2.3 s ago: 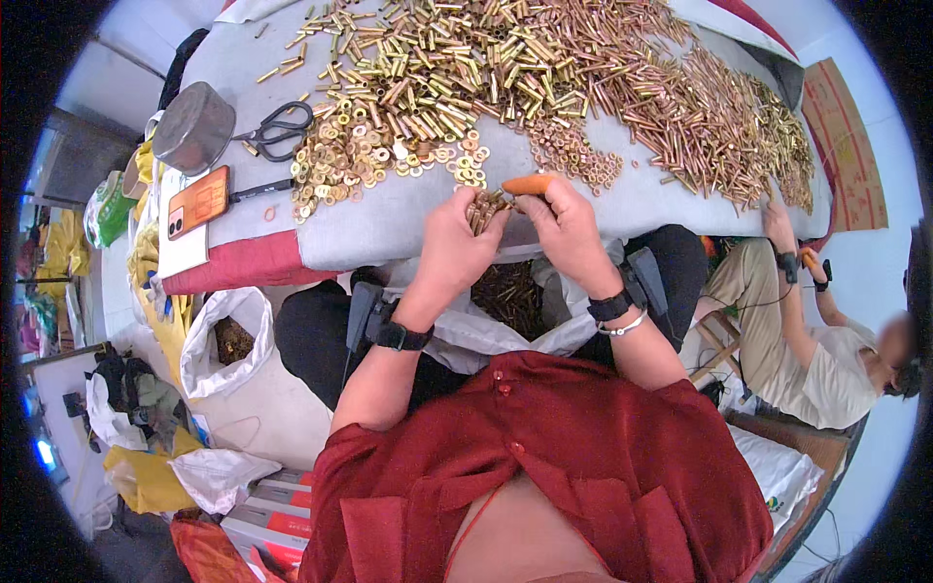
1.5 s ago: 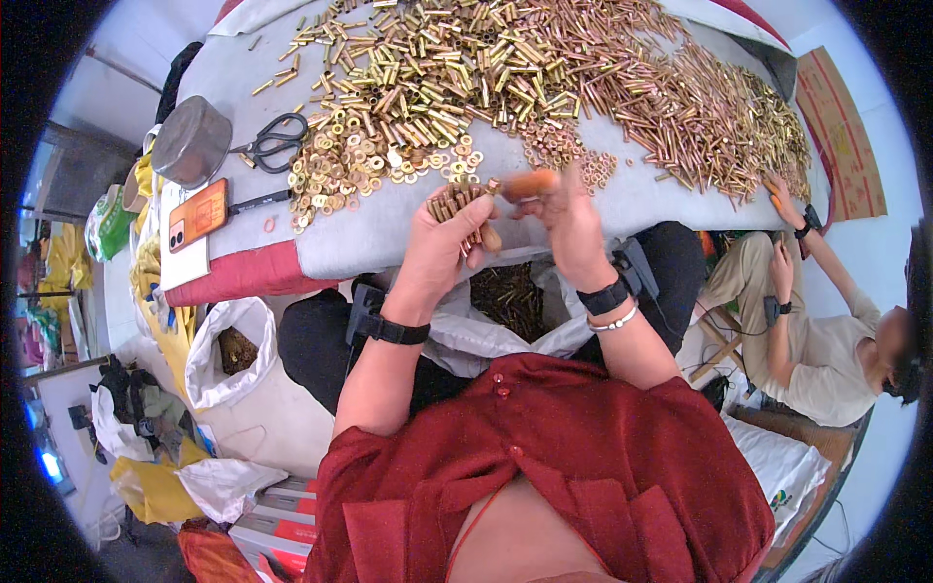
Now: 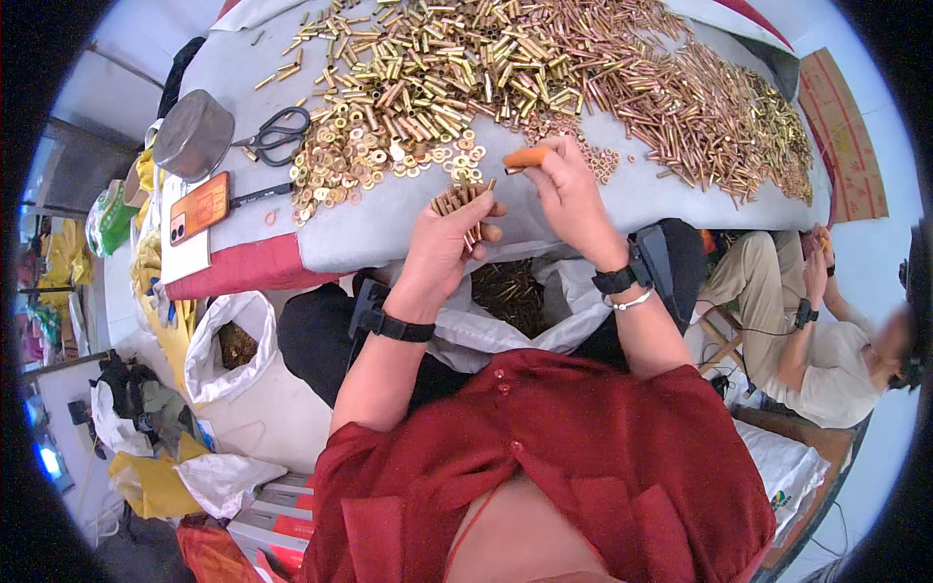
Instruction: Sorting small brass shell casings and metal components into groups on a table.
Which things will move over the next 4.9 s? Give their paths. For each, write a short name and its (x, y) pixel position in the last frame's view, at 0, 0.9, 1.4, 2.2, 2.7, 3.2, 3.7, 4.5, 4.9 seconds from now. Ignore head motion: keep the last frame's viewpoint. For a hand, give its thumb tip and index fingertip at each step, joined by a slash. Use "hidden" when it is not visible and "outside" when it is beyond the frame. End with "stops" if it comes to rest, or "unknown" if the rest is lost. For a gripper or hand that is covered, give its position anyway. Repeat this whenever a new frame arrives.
bunch of brass bolts: (461, 203) (435, 199) (460, 204) (458, 200) (460, 202) (473, 211) (477, 215) (477, 224) (479, 213)
left hand: (487, 196)/(489, 193) (460, 183)/(468, 179) (486, 201)/(486, 199) (487, 198)/(483, 197) (488, 200)/(482, 198) (504, 215)/(495, 211) (509, 218)/(502, 215) (505, 221)/(496, 214) (510, 213)/(498, 211)
right hand: (534, 168)/(520, 153) (484, 157)/(482, 148) (498, 194)/(497, 187) (538, 174)/(544, 166) (513, 182)/(517, 178) (518, 203)/(509, 190) (525, 209)/(518, 197) (524, 213)/(518, 198) (520, 188)/(526, 185)

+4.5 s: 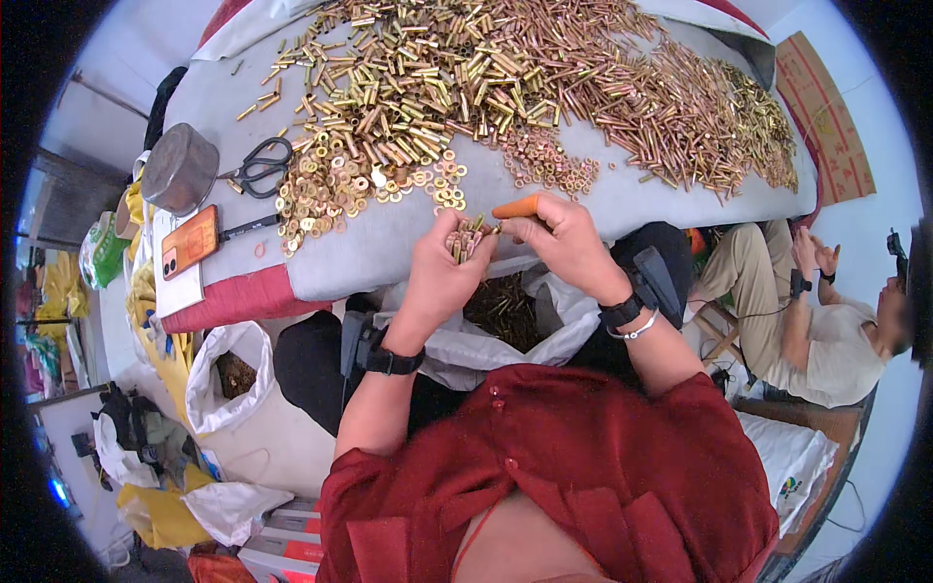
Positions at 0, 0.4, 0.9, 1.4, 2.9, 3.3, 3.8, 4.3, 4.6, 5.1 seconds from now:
bunch of brass bolts: (465, 242) (467, 231) (448, 221) (450, 226) (467, 235) (445, 233) (418, 223) (439, 232) (439, 231) (421, 219)
brass sleeve tube: hidden hidden hidden hidden (504, 199) (484, 217) hidden hidden hidden hidden
left hand: (493, 237)/(484, 231) (497, 229)/(486, 228) (479, 218)/(477, 220) (484, 221)/(484, 227) (499, 239)/(493, 240) (477, 224)/(480, 229) (436, 205)/(446, 206) (464, 222)/(469, 229) (464, 220)/(469, 224) (447, 213)/(445, 215)
right hand: (511, 228)/(504, 214) (505, 203)/(511, 200) (532, 188)/(486, 190) (532, 186)/(499, 191) (503, 215)/(505, 183) (495, 212)/(489, 207) (462, 195)/(470, 187) (480, 220)/(485, 209) (490, 236)/(495, 221) (507, 180)/(510, 172)

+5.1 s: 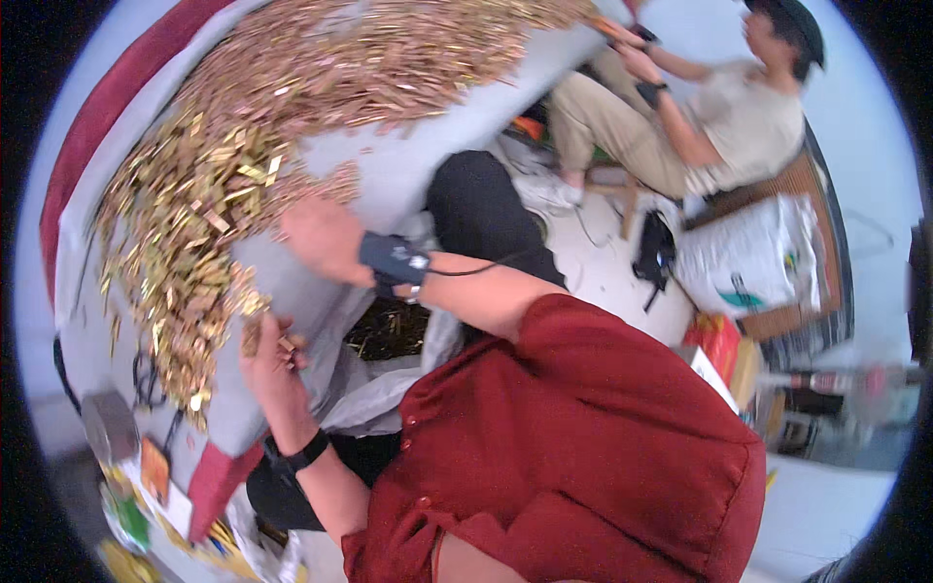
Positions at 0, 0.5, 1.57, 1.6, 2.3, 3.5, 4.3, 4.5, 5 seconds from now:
bunch of brass bolts: (257, 335) (262, 345) (274, 333) (277, 336) (265, 338) (307, 320) (290, 318) (283, 324) (286, 325)
left hand: (268, 316)/(272, 314) (259, 316)/(269, 316) (292, 318)/(288, 315) (294, 318)/(289, 316) (271, 315)/(278, 313) (328, 305)/(339, 304) (300, 299)/(315, 296) (293, 304)/(309, 296) (296, 307)/(311, 298)
right hand: (299, 240)/(297, 231) (275, 291)/(283, 280) (294, 305)/(284, 296) (296, 303)/(285, 294) (303, 235)/(279, 274) (779, 309)/(780, 333) (801, 309)/(814, 367) (819, 356)/(828, 409) (774, 421)/(792, 453)

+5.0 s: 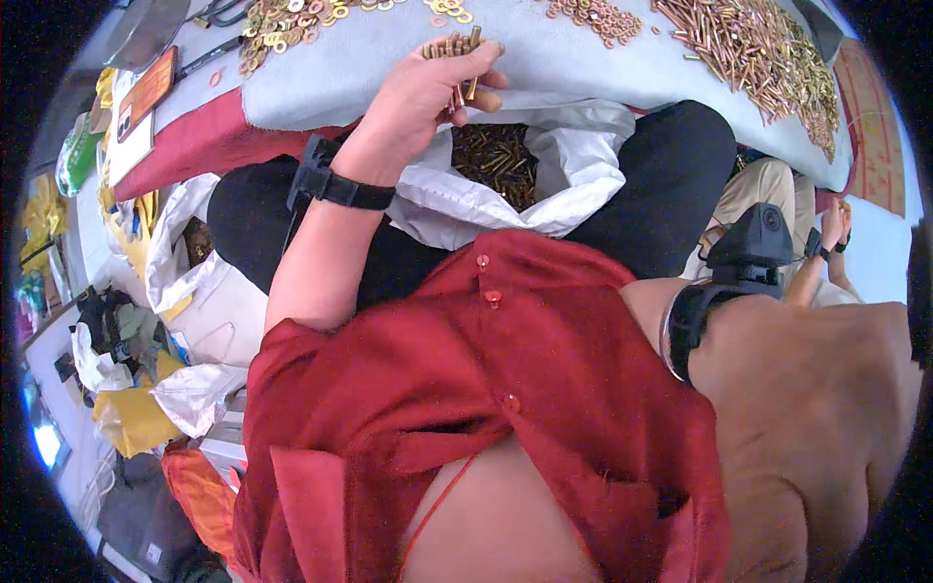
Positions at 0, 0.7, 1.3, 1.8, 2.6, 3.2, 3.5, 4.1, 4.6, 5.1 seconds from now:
bunch of brass bolts: (453, 54) (446, 54) (446, 54) (443, 53) (443, 52) (446, 59) (444, 50) (437, 47) (429, 38) (427, 31)
left hand: (491, 48)/(498, 60) (487, 46)/(493, 55) (486, 46)/(493, 53) (481, 45)/(490, 50) (483, 49)/(488, 51) (476, 48)/(479, 53) (472, 37)/(477, 40) (457, 29)/(469, 33) (448, 21)/(457, 28) (458, 17)/(461, 24)

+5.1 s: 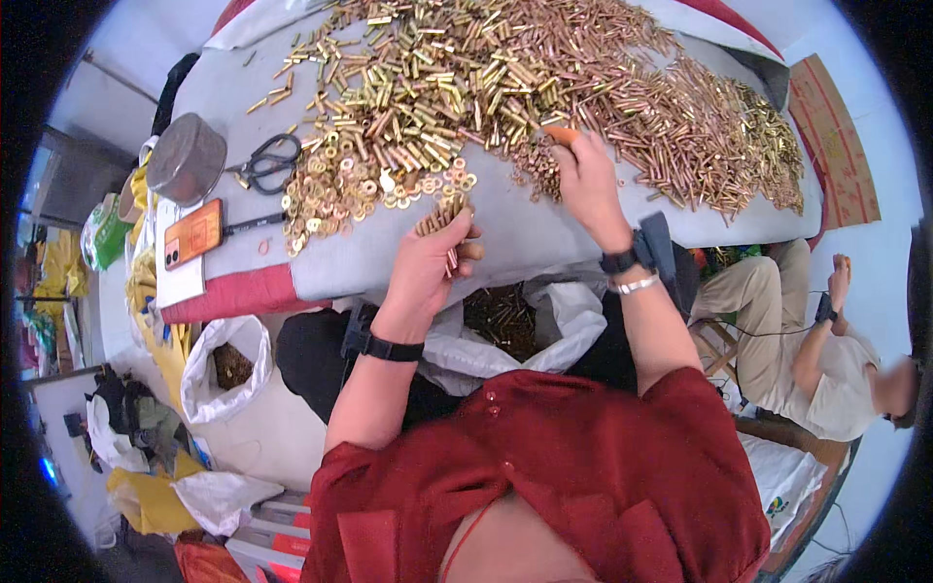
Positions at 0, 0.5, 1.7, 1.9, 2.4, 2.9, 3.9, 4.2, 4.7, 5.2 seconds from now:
bunch of brass bolts: (442, 224) (463, 241) (433, 213) (433, 209) (448, 227) (446, 235) (453, 237) (463, 238) (465, 240) (444, 227)
left hand: (465, 213)/(467, 214) (497, 243)/(491, 237) (460, 208)/(459, 208) (460, 207)/(455, 204) (474, 221)/(472, 224) (478, 234)/(484, 237) (483, 235)/(477, 231) (492, 238)/(486, 235) (490, 239)/(485, 235) (474, 221)/(477, 217)
right hand: (567, 154)/(558, 131) (526, 210)/(522, 185) (529, 215)/(526, 197) (524, 208)/(527, 196) (516, 201)/(518, 190) (493, 245)/(492, 223) (501, 223)/(505, 216) (509, 227)/(503, 212) (508, 222)/(504, 215) (570, 190)/(502, 201)

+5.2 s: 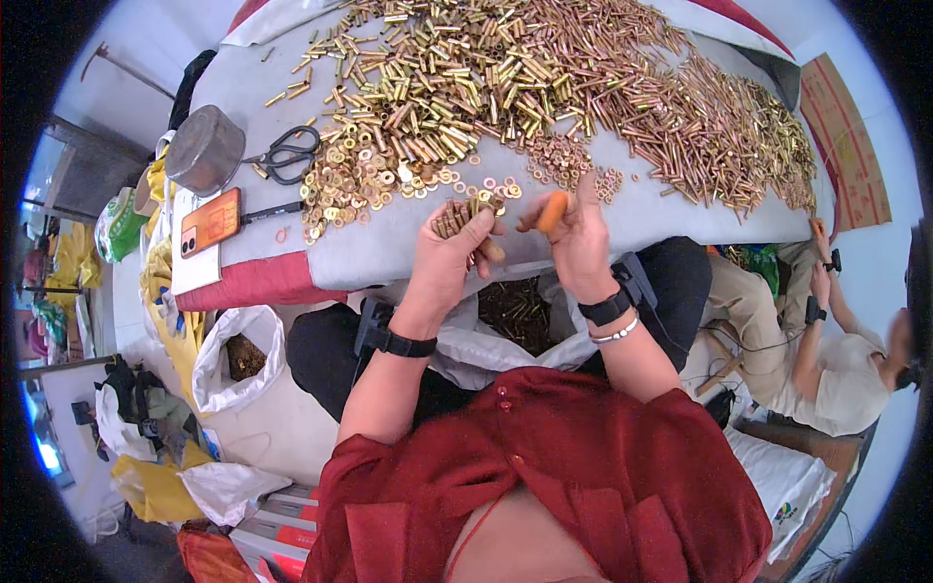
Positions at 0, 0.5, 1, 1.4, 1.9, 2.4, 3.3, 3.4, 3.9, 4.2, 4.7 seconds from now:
bunch of brass bolts: (458, 220) (487, 254) (483, 247) (435, 200) (439, 208) (391, 207) (448, 246) (454, 244) (429, 238) (448, 238) (461, 234)
brass sleeve tube: hidden hidden hidden hidden hidden hidden (480, 231) (477, 238) (462, 214) (474, 224) hidden
left hand: (487, 214)/(489, 210) (516, 259)/(503, 263) (511, 255)/(503, 254) (460, 197)/(455, 201) (464, 205)/(459, 203) (416, 188)/(417, 189) (476, 244)/(470, 243) (485, 245)/(480, 245) (453, 224)/(461, 223) (478, 231)/(481, 227) (490, 229)/(493, 226)
right hand: (581, 182)/(515, 194) (540, 108)/(529, 112) (473, 74)/(490, 59) (471, 100)/(475, 80) (450, 138)/(453, 108) (493, 183)/(486, 173) (509, 223)/(496, 213) (509, 243)/(495, 232) (492, 216)/(497, 208) (497, 221)/(496, 214) (533, 212)/(542, 188)

